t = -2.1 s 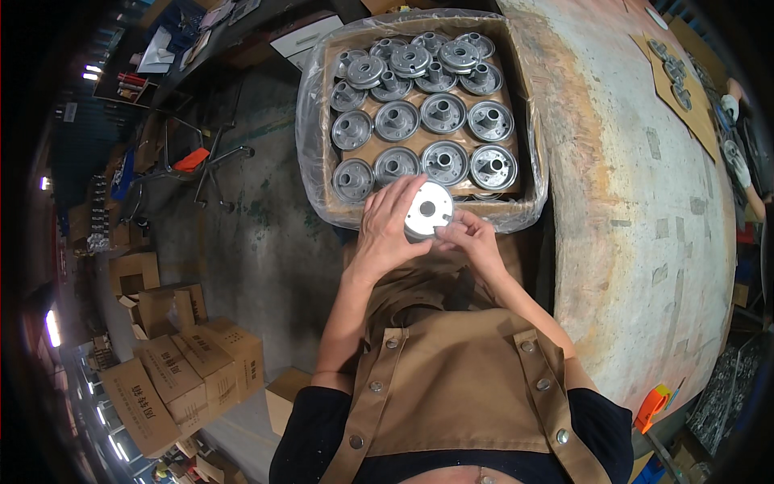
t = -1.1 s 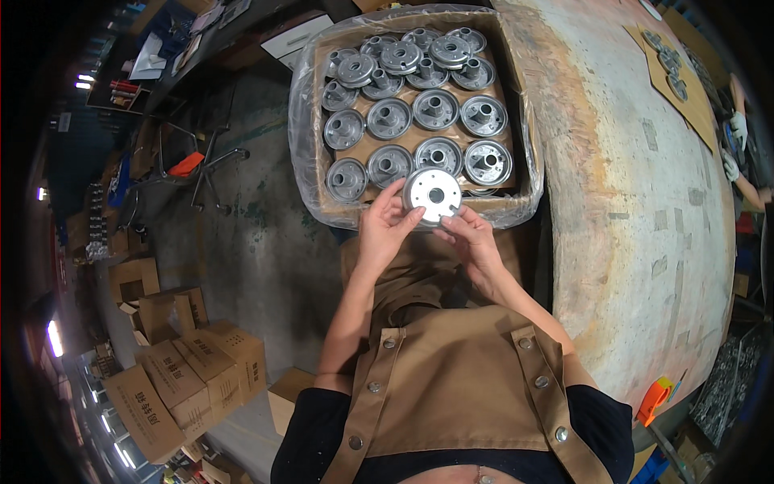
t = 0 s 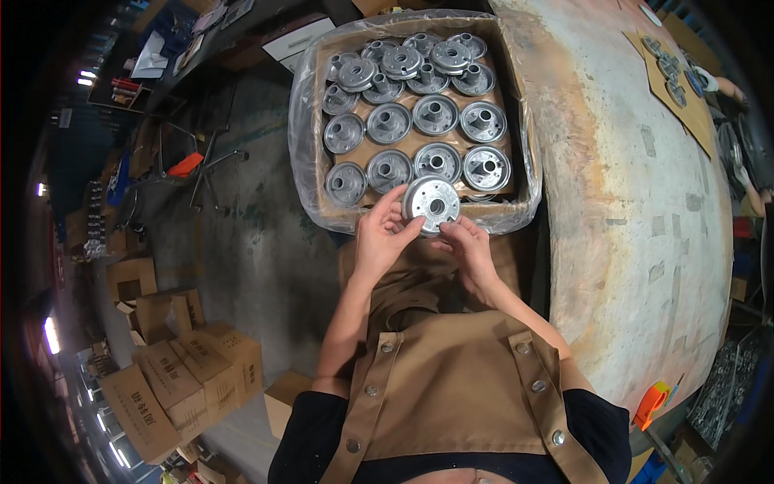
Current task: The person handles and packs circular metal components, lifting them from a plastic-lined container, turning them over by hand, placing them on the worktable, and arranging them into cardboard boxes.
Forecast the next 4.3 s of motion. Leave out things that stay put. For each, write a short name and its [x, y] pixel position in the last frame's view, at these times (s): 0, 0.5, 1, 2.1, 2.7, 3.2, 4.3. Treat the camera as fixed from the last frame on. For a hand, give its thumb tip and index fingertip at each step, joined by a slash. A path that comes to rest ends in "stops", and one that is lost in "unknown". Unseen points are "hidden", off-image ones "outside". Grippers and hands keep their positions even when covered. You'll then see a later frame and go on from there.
round silver metal wheel casting: [432, 204] [441, 199] [495, 160] [509, 170] [512, 169] [512, 169] [666, 143]
left hand: [421, 220]/[407, 186] [423, 221]/[406, 184] [464, 183]/[448, 143] [479, 193]/[463, 151] [482, 191]/[463, 151] [486, 192]/[468, 153] [470, 190]/[454, 162]
right hand: [446, 223]/[443, 225] [447, 222]/[445, 227] [492, 181]/[484, 178] [503, 189]/[494, 180] [508, 190]/[501, 185] [510, 193]/[506, 180] [584, 184]/[585, 176]

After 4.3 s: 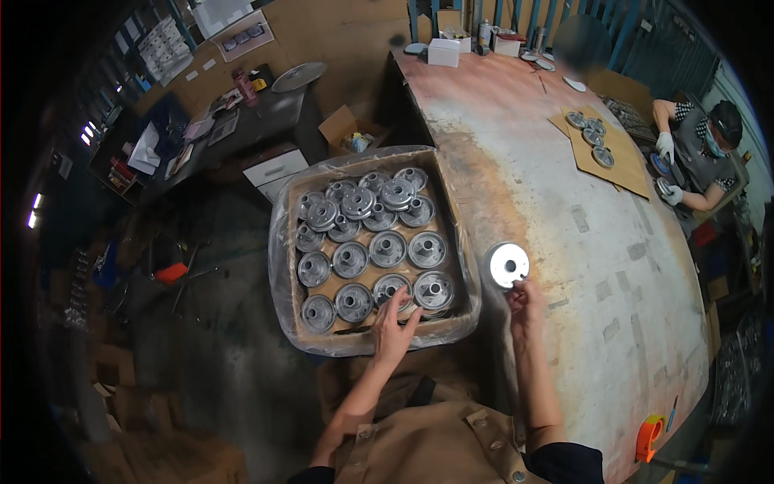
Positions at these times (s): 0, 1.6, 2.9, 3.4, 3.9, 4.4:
round silver metal wheel casting: [507, 265] [661, 176] [657, 177] [669, 182] stops
round silver metal wheel casting: [668, 186] [668, 186] [668, 186] [668, 186] [650, 274] [620, 284]
left hand: [420, 310]/[405, 289] [401, 322]/[402, 311] [403, 321]/[405, 313] [398, 320]/[401, 313] [401, 319]/[404, 310] [407, 316]/[410, 306]
right hand: [518, 282]/[519, 275] [634, 213]/[633, 213] [632, 211]/[629, 214] [635, 226]/[641, 235] [643, 275]/[651, 273] [625, 285]/[626, 283]

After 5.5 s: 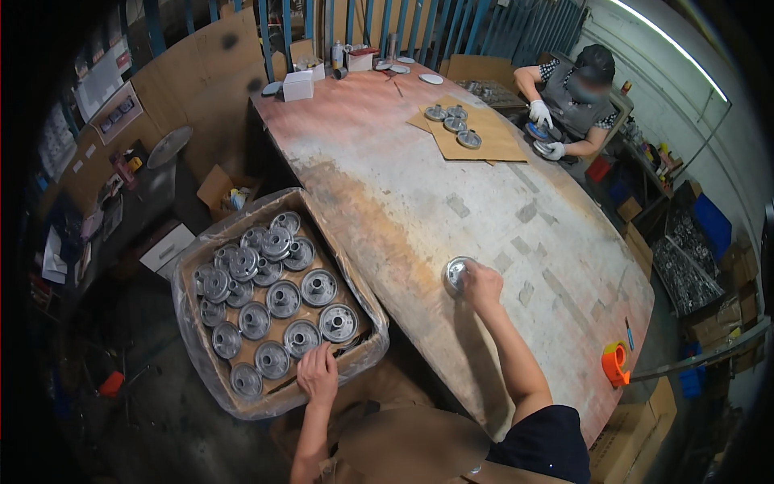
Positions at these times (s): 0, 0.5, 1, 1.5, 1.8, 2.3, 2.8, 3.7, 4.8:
round silver metal wheel casting: [460, 276] [446, 275] [370, 323] [349, 347] [344, 355] [340, 364] [224, 327] [229, 314] [228, 318]
left hand: [328, 353]/[327, 345] [329, 353]/[325, 342] [342, 361]/[310, 334] [360, 372]/[318, 332] [364, 378]/[326, 334] [357, 384]/[326, 340] [246, 329]/[207, 311] [247, 322]/[215, 299] [287, 354]/[269, 343]
right hand: [464, 276]/[465, 263] [454, 274]/[446, 270] [379, 316]/[360, 318] [360, 333]/[347, 334] [354, 342]/[340, 340] [349, 352]/[339, 350] [345, 370]/[341, 370] [350, 384]/[346, 383] [315, 349]/[311, 328]

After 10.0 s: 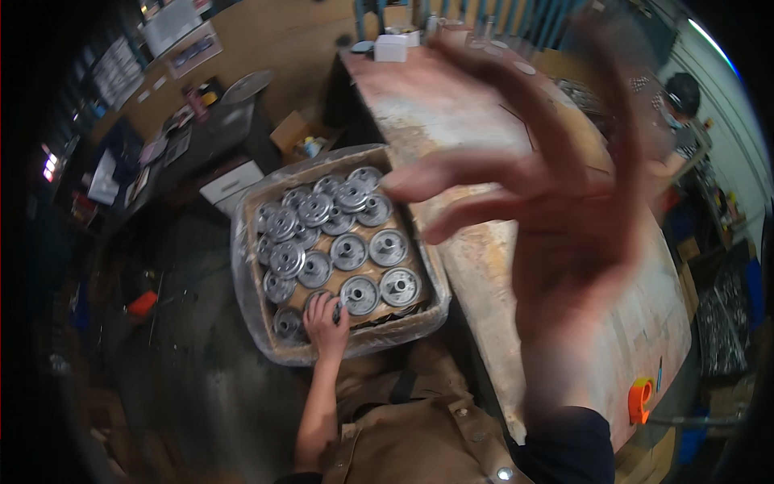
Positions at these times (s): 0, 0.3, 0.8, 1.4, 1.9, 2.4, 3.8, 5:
round silver metal wheel casting: [626, 160] [626, 160] [626, 160] [626, 160] [626, 160] [626, 160] [497, 232] [369, 309]
right hand: [469, 324]/[488, 153] [500, 299]/[500, 74] [459, 280]/[411, 74] [367, 329]/[367, 311] [364, 325]/[363, 317] [485, 254]/[479, 253] [500, 253]/[502, 251] [410, 307]/[409, 302]

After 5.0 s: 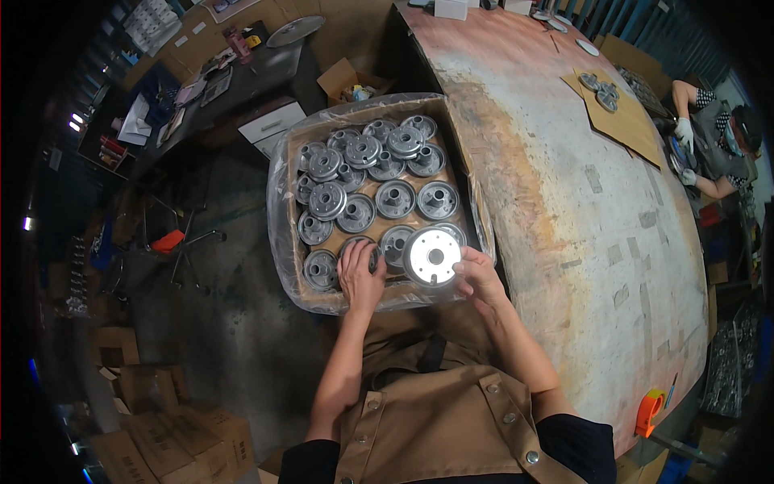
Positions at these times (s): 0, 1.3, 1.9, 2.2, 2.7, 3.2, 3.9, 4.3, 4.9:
round silver metal wheel casting: [433, 257] [423, 277] [418, 283] [417, 284] [398, 276] [360, 185] [369, 185] stops
right hand: [455, 266]/[455, 260] [451, 280]/[448, 272] [442, 280]/[435, 278] [441, 281]/[435, 278] [420, 278]/[419, 270] [418, 260]/[427, 244] [412, 272]/[416, 262] stops

